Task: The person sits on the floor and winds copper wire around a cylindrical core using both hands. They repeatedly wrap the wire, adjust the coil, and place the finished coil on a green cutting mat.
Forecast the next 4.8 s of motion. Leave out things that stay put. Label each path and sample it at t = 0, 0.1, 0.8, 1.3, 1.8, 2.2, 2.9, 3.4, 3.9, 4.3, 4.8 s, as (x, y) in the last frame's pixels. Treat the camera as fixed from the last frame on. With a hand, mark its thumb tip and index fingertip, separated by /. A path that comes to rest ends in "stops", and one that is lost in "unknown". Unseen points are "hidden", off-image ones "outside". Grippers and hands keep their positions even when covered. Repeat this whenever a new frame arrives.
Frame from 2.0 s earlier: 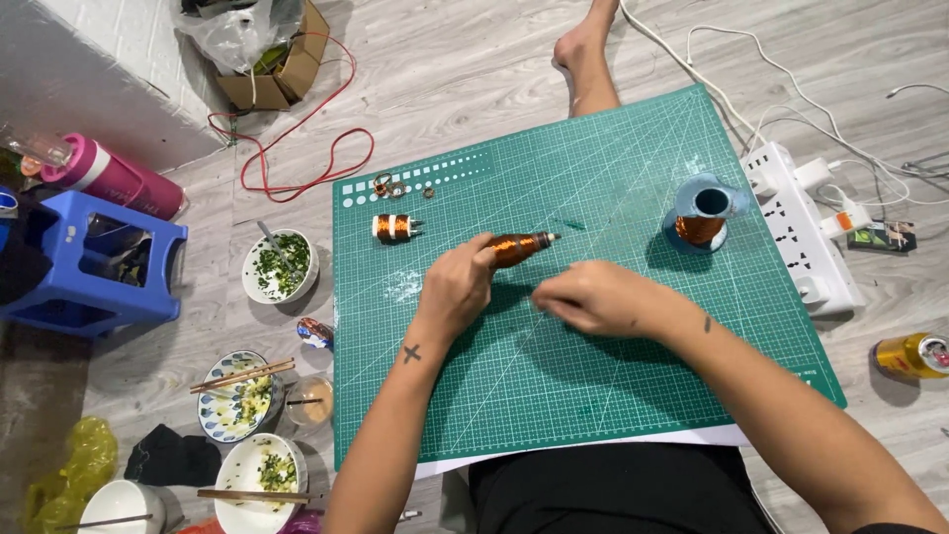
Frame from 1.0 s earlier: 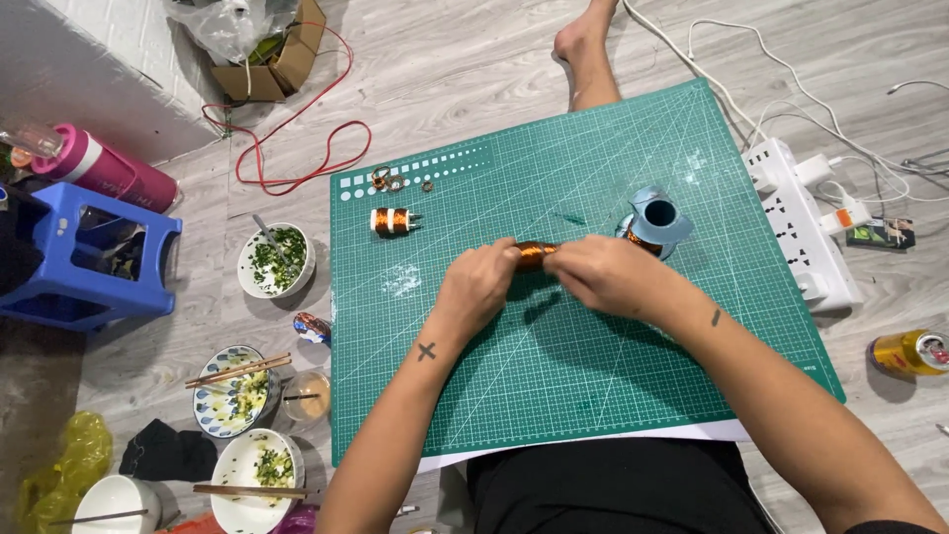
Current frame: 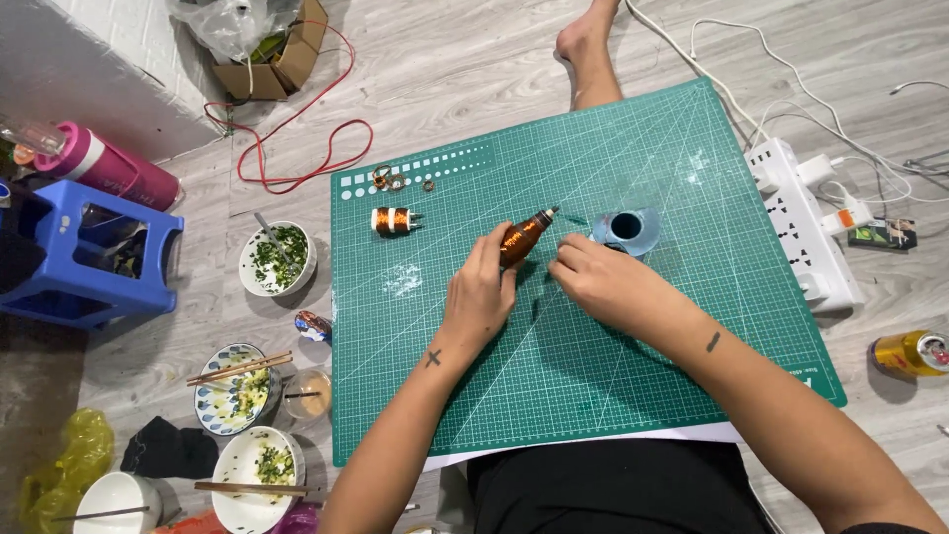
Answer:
copper-wound motor armature with shaft: (522, 239) (526, 244) (558, 286) (556, 281) (501, 235) (444, 210) (237, 232) (461, 217) (506, 243) (564, 294) (523, 253)
blue spool of copper wire: (624, 233) (624, 233) hidden hidden (599, 247) (583, 264) (700, 181) (700, 190) stops
left hand: (511, 265)/(507, 222) (507, 270)/(513, 227) (531, 279)/(554, 260) (542, 297)/(561, 258) (512, 255)/(505, 218) (461, 224)/(462, 202) (263, 224)/(253, 225) (473, 239)/(468, 204) (508, 268)/(506, 227) (535, 302)/(547, 265) (509, 269)/(505, 238)
right hand: (568, 267)/(565, 267) (569, 261)/(566, 263) (569, 258)/(569, 255) (581, 268)/(572, 258) (588, 270)/(581, 226) (550, 292)/(551, 220) (645, 187)/(689, 130) (573, 229)/(571, 170) (548, 278)/(536, 277) (569, 251)/(559, 256) (555, 302)/(549, 300)

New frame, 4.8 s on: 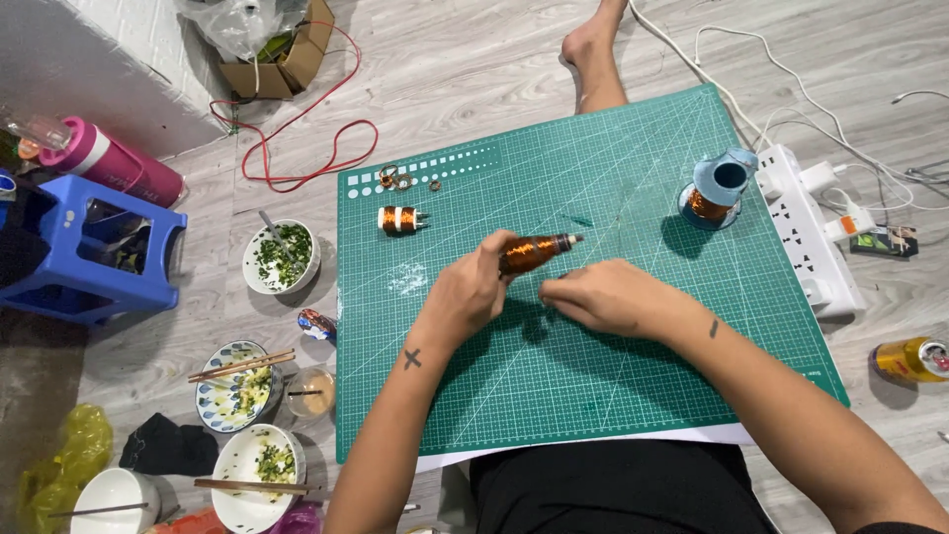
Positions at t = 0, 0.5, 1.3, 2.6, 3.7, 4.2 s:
copper-wound motor armature with shaft: (528, 252) (566, 286) (555, 274) (531, 250) (545, 291) (537, 251)
left hand: (513, 268)/(510, 237) (538, 281)/(541, 274) (527, 272)/(526, 275) (501, 260)/(507, 252) (543, 301)/(541, 262) (561, 270)/(536, 234)
right hand: (558, 302)/(553, 300) (570, 267)/(563, 270) (573, 275)/(565, 274) (552, 287)/(561, 286) (573, 278)/(542, 257) (559, 269)/(559, 272)

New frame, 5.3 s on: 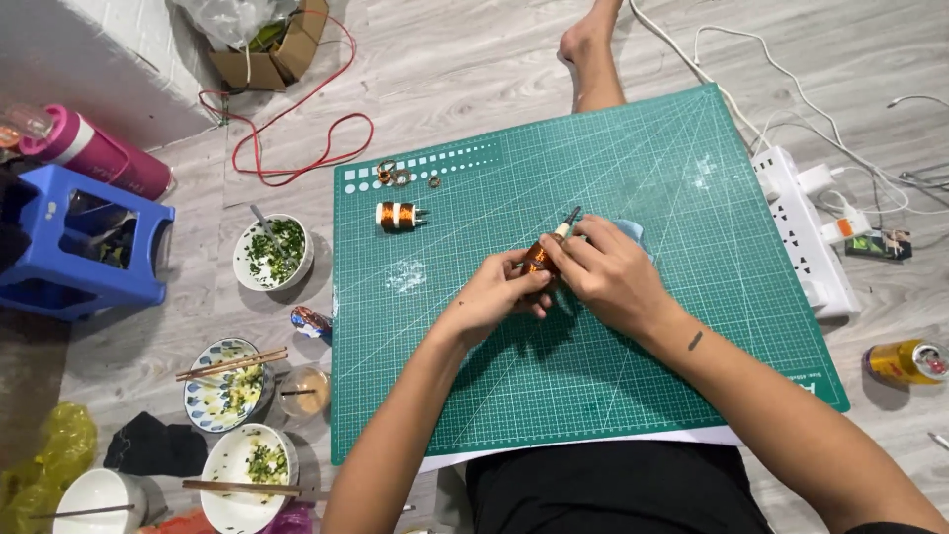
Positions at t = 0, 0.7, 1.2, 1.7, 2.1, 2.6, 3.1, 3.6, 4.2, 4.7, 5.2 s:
copper-wound motor armature with shaft: (543, 255) (524, 244) (510, 233) (346, 133) (49, 180) (465, 217) (513, 240) (511, 238) (550, 305) (520, 251) (528, 279)
blue spool of copper wire: (626, 236) (603, 249) (589, 256) (638, 262) (692, 178) (697, 172) stops
left hand: (549, 274)/(545, 256) (535, 240)/(536, 253) (513, 223)/(527, 245) (339, 118)/(362, 146) (32, 167)/(77, 175) (486, 209)/(483, 200) (533, 240)/(532, 226) (530, 241)/(528, 229) (549, 325)/(539, 284) (526, 267)/(505, 241) (534, 293)/(520, 262)
right hand: (554, 250)/(546, 234) (542, 256)/(549, 253) (568, 281)/(567, 218) (591, 291)/(603, 200) (640, 199)/(661, 115) (548, 251)/(543, 208) (537, 258)/(545, 241) (542, 257)/(543, 253) (565, 246)/(570, 246) (542, 285)/(547, 281) (550, 270)/(550, 265)

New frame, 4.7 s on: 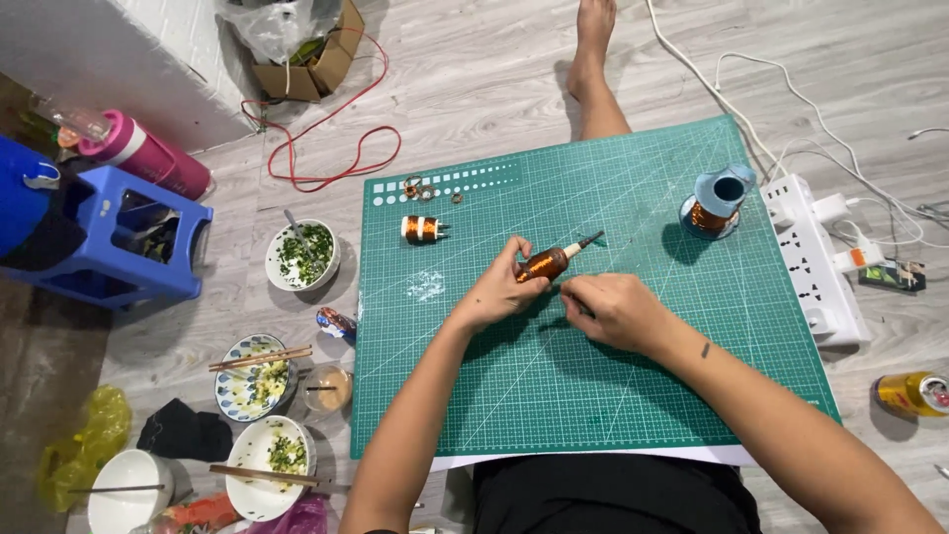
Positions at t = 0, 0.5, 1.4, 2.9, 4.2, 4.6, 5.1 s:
copper-wound motor armature with shaft: (544, 266) (551, 292) (539, 257) (568, 330) (554, 271) (556, 292) (562, 299)
blue spool of copper wire: (716, 203) (716, 203) (716, 203) (716, 203) (716, 203) (694, 247) (665, 253)
left hand: (549, 281)/(530, 255) (556, 306)/(543, 276) (545, 269)/(527, 244) (571, 335)/(566, 305) (564, 285)/(545, 266) (553, 303)/(542, 277) (568, 314)/(555, 292)
right hand: (564, 299)/(569, 296) (572, 285)/(572, 280) (576, 288)/(573, 283) (586, 281)/(587, 276) (577, 298)/(576, 294) (581, 290)/(579, 285) (584, 292)/(587, 291)

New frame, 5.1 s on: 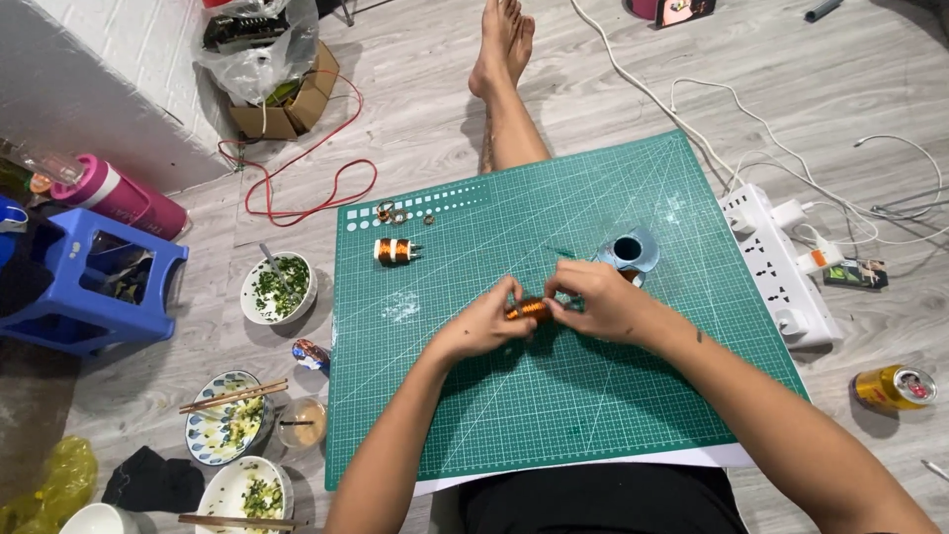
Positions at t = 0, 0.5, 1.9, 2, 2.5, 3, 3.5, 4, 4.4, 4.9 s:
copper-wound motor armature with shaft: (531, 309) (518, 274) (315, 244) (283, 256) (423, 235) (513, 275) (547, 330) (517, 275) (530, 317) (536, 309)
blue spool of copper wire: (626, 257) (626, 257) (637, 254) (651, 237) stops
left hand: (537, 323)/(524, 303) (535, 280)/(528, 287) (308, 233)/(323, 239) (283, 240)/(299, 245) (444, 229)/(443, 238) (538, 295)/(531, 275) (544, 349)/(540, 313) (530, 293)/(519, 274) (535, 332)/(532, 316) (542, 327)/(539, 313)
right hand: (549, 300)/(551, 299) (544, 303)/(547, 301) (588, 249)/(618, 195) (598, 245)/(626, 190) (587, 238)/(595, 170) (537, 295)/(534, 292) (562, 284)/(564, 285) (550, 307)/(552, 307) (550, 291)/(546, 291) (556, 289)/(552, 288)

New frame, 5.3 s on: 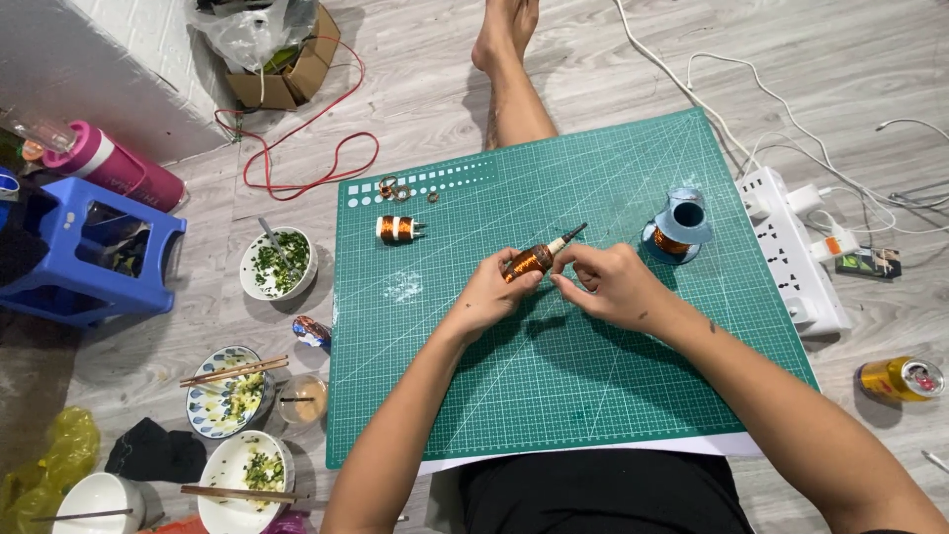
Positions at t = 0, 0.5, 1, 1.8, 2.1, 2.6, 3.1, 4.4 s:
copper-wound motor armature with shaft: (528, 263) (524, 259) (525, 269) (542, 308) (537, 281) (514, 257) (539, 315) (525, 258)
left hand: (543, 275)/(534, 269) (532, 259)/(536, 262) (526, 267)/(539, 271) (553, 318)/(548, 313) (550, 297)/(542, 284) (524, 261)/(526, 260) (545, 331)/(542, 317) (532, 255)/(540, 258)
right hand: (563, 278)/(558, 275) (558, 268)/(549, 271) (557, 270)/(547, 268) (562, 290)/(568, 286) (562, 287)/(565, 284) (560, 270)/(554, 262) (560, 283)/(559, 279) (544, 278)/(537, 256)

